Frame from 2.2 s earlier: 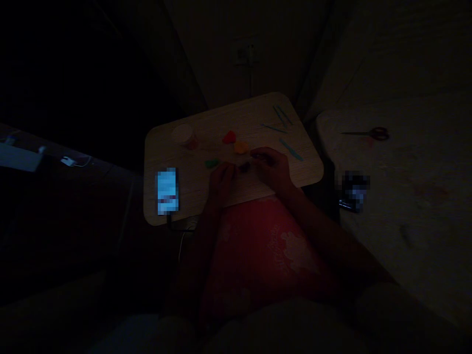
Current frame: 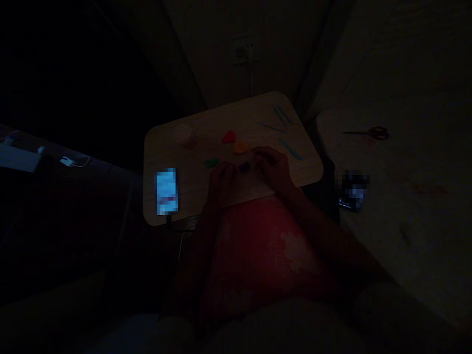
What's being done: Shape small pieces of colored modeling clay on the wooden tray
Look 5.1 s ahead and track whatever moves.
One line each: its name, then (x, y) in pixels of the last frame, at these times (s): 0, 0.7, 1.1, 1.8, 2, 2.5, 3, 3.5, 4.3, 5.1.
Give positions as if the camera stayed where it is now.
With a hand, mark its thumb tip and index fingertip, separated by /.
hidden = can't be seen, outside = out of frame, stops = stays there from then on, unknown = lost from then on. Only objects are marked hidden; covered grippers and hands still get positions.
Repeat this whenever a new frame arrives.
right hand: (255, 155)/(251, 152) (267, 148)/(267, 163) (258, 153)/(258, 155) (256, 155)/(257, 164) (255, 156)/(254, 159) (253, 157)/(251, 157) (258, 151)/(256, 163) (256, 156)/(251, 152) (259, 152)/(252, 149) (251, 160)/(252, 158)

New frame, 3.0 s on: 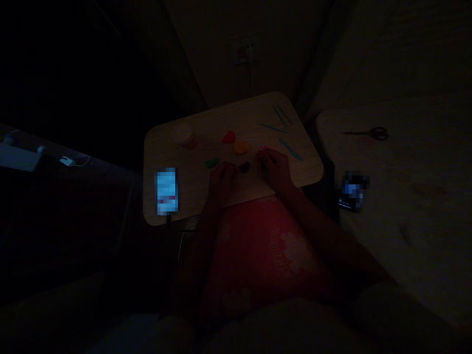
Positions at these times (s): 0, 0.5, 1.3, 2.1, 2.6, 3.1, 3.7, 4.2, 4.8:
left hand: (234, 163)/(238, 172) (234, 163)/(238, 173) (234, 163)/(238, 172) (234, 164)/(237, 173) (229, 165)/(233, 170) (250, 172)/(239, 161) (248, 172)/(241, 167) (243, 169)/(239, 164) (243, 170)/(240, 167)
right hand: (259, 151)/(256, 163) (256, 156)/(251, 152) (259, 152)/(252, 149) (252, 160)/(252, 158) (262, 149)/(259, 151) (257, 155)/(253, 154) (246, 164)/(245, 162) stops

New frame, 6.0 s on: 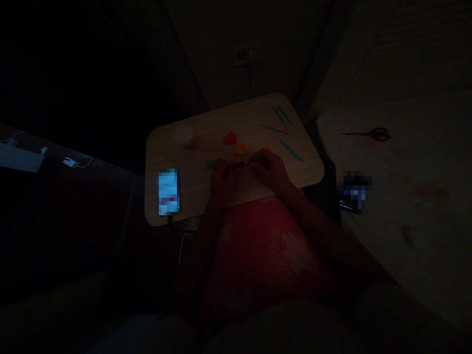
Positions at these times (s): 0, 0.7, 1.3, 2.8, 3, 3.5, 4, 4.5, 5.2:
left hand: (239, 167)/(237, 167) (239, 169)/(237, 169) (241, 171)/(237, 170) (242, 170)/(238, 161) (243, 171)/(239, 167) (243, 172)/(238, 169) (243, 173)/(239, 169) (244, 173)/(239, 170) (228, 165)/(224, 166)
right hand: (248, 164)/(249, 160) (249, 167)/(247, 163) (249, 168)/(247, 165) (247, 169)/(248, 165) (248, 170)/(248, 167) (246, 171)/(248, 169) (244, 171)/(248, 170) (244, 171)/(249, 172) (246, 167)/(245, 162)

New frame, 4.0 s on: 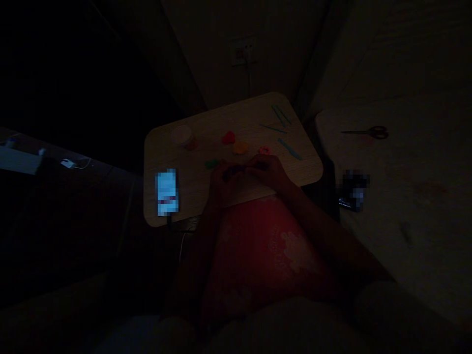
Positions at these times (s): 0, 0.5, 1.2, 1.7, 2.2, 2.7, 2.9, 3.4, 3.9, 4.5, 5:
left hand: (242, 172)/(238, 169) (243, 173)/(238, 170) (227, 165)/(223, 166) (235, 167)/(231, 161) (243, 172)/(236, 174) (244, 172)/(239, 173) (243, 172)/(240, 171) (242, 171)/(243, 178) (229, 165)/(231, 172) (225, 161)/(227, 170) (224, 161)/(226, 170)
right hand: (243, 171)/(246, 170) (243, 171)/(248, 171) (245, 167)/(244, 162) (241, 174)/(239, 159) (241, 177)/(237, 170) (243, 176)/(237, 171) (243, 176)/(235, 172) (244, 175)/(238, 174) (258, 161)/(254, 166) (266, 153)/(259, 141) (256, 160)/(251, 159)

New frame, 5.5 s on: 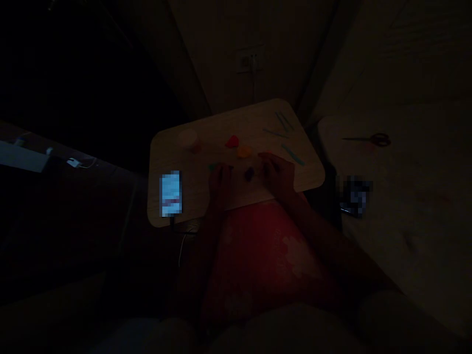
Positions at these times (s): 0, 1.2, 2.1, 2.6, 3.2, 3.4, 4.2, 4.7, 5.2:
right hand: (264, 159)/(257, 157) (269, 155)/(263, 157) (277, 153)/(266, 165) (266, 156)/(267, 156) (262, 160)/(267, 159) (265, 156)/(267, 160) (263, 159)/(264, 158) (269, 154)/(263, 157) (266, 156)/(263, 157)

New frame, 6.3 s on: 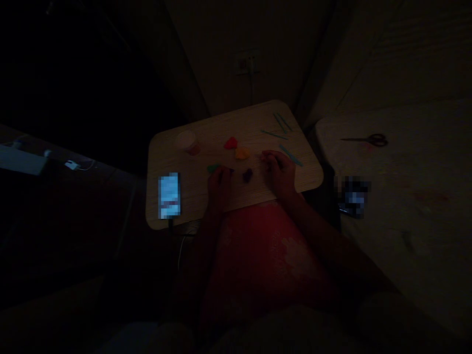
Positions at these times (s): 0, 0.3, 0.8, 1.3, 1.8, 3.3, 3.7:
right hand: (268, 155)/(263, 155) (260, 160)/(261, 161) (265, 157)/(261, 160) (259, 161)/(260, 161) (269, 154)/(262, 150) (260, 162)/(261, 161) (269, 153)/(263, 160)

